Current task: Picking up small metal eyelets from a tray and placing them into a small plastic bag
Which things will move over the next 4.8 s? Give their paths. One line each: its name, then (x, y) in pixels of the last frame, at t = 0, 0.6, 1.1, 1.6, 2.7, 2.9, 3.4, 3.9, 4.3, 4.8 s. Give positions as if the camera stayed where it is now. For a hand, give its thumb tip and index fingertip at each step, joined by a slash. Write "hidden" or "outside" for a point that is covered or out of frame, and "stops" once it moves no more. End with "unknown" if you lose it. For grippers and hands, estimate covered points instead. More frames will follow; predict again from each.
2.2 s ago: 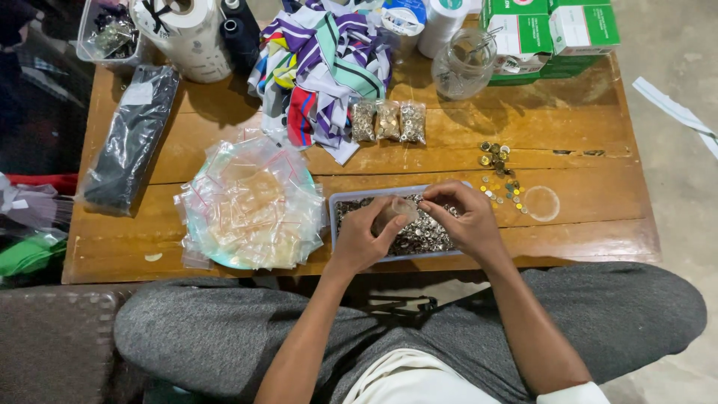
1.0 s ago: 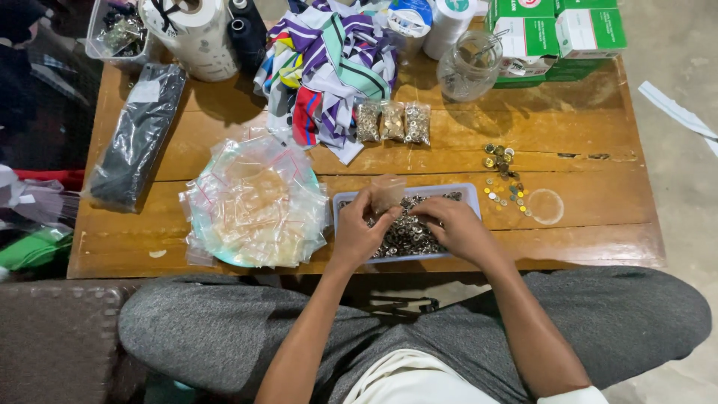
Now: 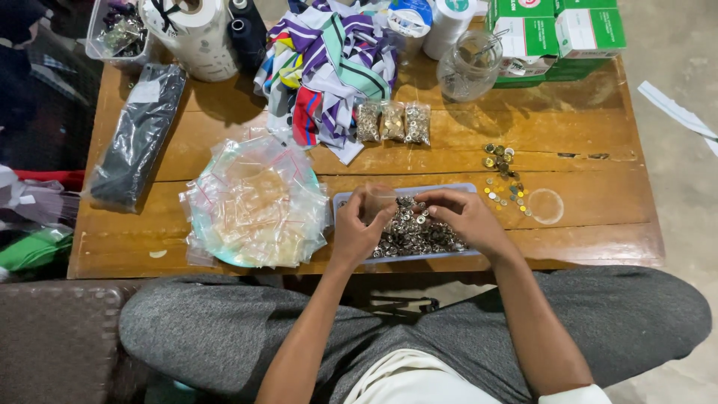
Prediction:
small clear plastic zip bag: (379, 202) (392, 209) (394, 202) (392, 202) (385, 205) (396, 211) (371, 194) (363, 191) (359, 189) (373, 200)
left hand: (393, 209)/(384, 198) (409, 218)/(401, 198) (405, 224)/(394, 188) (411, 220)/(392, 203) (407, 218)/(385, 205) (410, 216)/(399, 199) (382, 197)/(383, 185) (375, 195)/(374, 182) (367, 192)/(374, 184) (385, 198)/(387, 192)
right hand: (428, 212)/(417, 199) (427, 207)/(428, 191) (438, 204)/(432, 194) (416, 230)/(404, 211) (419, 221)/(414, 215) (421, 211)/(427, 198) (426, 201)/(422, 195) (433, 228)/(423, 221) (398, 231)/(385, 220) (418, 212)/(409, 206)

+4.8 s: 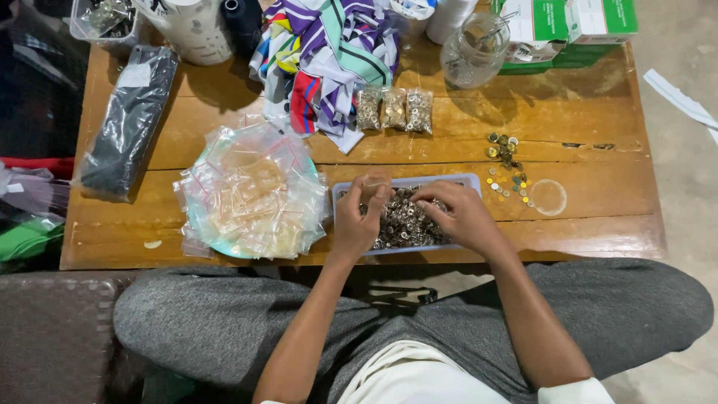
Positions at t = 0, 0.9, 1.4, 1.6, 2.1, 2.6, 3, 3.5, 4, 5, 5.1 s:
small clear plastic zip bag: (374, 191) (390, 194) (389, 194) (389, 194) (389, 195) (391, 196) (392, 196) (391, 196) (393, 198) (386, 187) (391, 188)
left hand: (386, 189)/(388, 183) (400, 199)/(397, 189) (402, 201)/(398, 189) (398, 199)/(397, 190) (401, 199)/(398, 191) (404, 201)/(399, 191) (402, 202)/(397, 193) (403, 201)/(400, 192) (405, 203)/(402, 193) (398, 200)/(388, 167) (408, 207)/(390, 175)
right hand: (419, 204)/(410, 198) (423, 218)/(418, 208) (427, 205)/(417, 196) (419, 214)/(412, 199) (417, 208)/(411, 195) (423, 212)/(424, 204) (422, 212)/(419, 203) (421, 211)/(413, 202) (427, 202)/(421, 195) (415, 221)/(415, 213) (415, 213)/(419, 210)

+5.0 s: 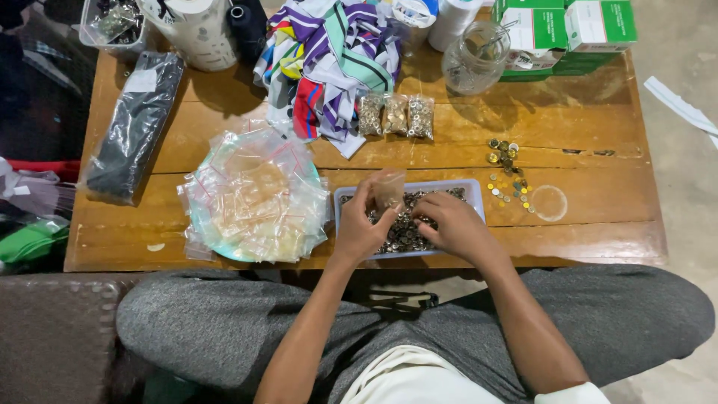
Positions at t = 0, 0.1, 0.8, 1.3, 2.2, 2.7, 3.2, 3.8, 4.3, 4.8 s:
small clear plastic zip bag: (388, 192) (393, 193) (410, 208) (411, 209) (398, 201) (396, 200) (388, 189) (410, 205) (406, 205) (394, 194)
left hand: (400, 204)/(390, 172) (409, 212)/(392, 180) (409, 223)/(415, 197) (409, 230)/(414, 205) (417, 211)/(405, 198) (415, 214)/(401, 206) (406, 208)/(387, 196) (416, 221)/(409, 199) (414, 218)/(411, 200) (411, 212)/(395, 190)
right hand: (416, 226)/(417, 218) (416, 218)/(421, 215) (431, 202)/(423, 197) (432, 209)/(426, 200) (433, 199)/(429, 193) (437, 195)/(432, 185) (425, 229)/(416, 218) (437, 199)/(434, 189) (443, 192)/(436, 183) (427, 222)/(415, 216)

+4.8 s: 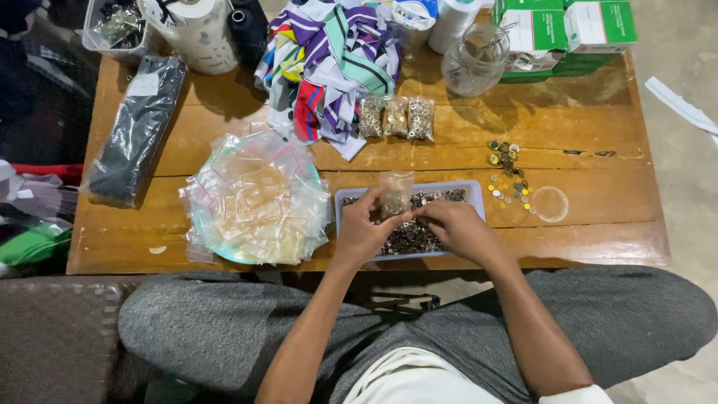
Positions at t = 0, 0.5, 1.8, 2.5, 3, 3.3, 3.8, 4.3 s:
left hand: (411, 214)/(395, 192) (406, 211)/(392, 190) (410, 216)/(397, 187) (405, 208)/(385, 182) (405, 205)/(386, 179) (405, 205)/(387, 180) (402, 206)/(388, 183) (407, 207)/(394, 188)
right hand: (428, 223)/(415, 218) (425, 216)/(418, 205) (417, 221)/(411, 204) (425, 223)/(412, 208) (429, 203)/(421, 193) (431, 210)/(420, 191) (431, 203)/(426, 196) (412, 231)/(409, 220)

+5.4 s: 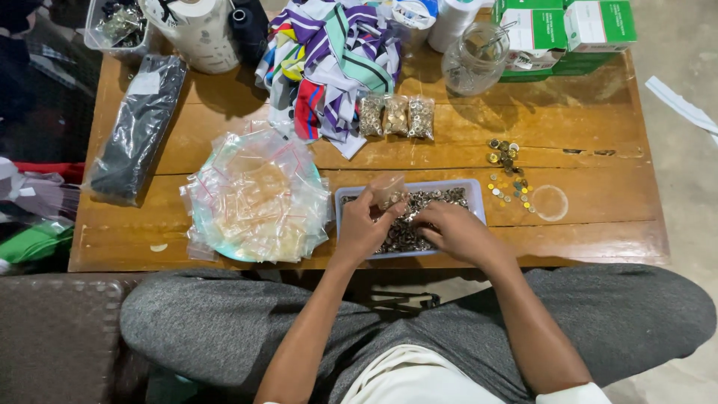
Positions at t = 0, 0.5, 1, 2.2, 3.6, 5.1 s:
small clear plastic zip bag: (387, 192) (382, 194) (386, 198) (400, 215) (399, 226) (397, 203)
left hand: (404, 205)/(394, 184) (401, 200)/(390, 181) (403, 202)/(395, 188) (413, 214)/(416, 203) (408, 226)/(407, 216) (413, 224)/(396, 198)
right hand: (423, 232)/(414, 224) (423, 221)/(417, 208) (424, 222)/(414, 214) (415, 210)/(417, 202) (408, 219)/(411, 208) (433, 213)/(426, 202)

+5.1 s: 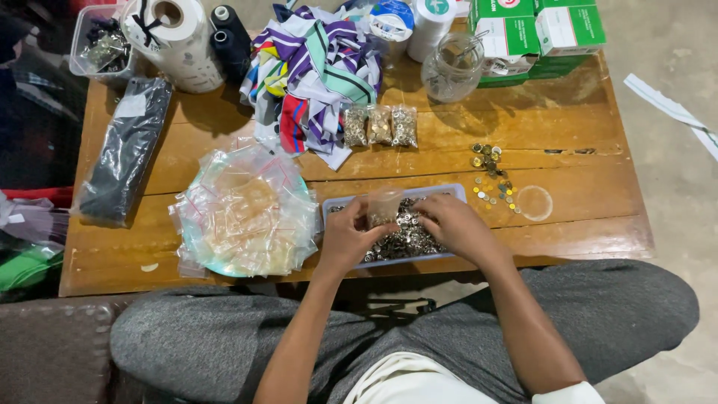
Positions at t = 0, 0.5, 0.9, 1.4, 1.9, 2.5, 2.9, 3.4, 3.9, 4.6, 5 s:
small clear plastic zip bag: (383, 210) (384, 209) (390, 216) (392, 215) (394, 218) (394, 220) (394, 218) (381, 206) (371, 205) (376, 211) (387, 215)
left hand: (399, 230)/(381, 205) (398, 225)/(383, 208) (393, 231)/(390, 220) (396, 229)/(392, 210) (394, 239)/(397, 219) (392, 235)/(397, 216) (393, 234)/(396, 219) (392, 221)/(389, 212) (390, 212)/(383, 206) (396, 218)/(384, 206) (394, 226)/(394, 207)
right hand: (419, 218)/(412, 207) (414, 217)/(410, 211) (408, 211)/(406, 207) (406, 216)/(404, 210) (409, 218)/(407, 210) (412, 221)/(402, 215) (414, 217)/(406, 210) (422, 209)/(415, 200) (420, 224)/(414, 214) (406, 227)/(405, 218) (406, 207)/(405, 202)

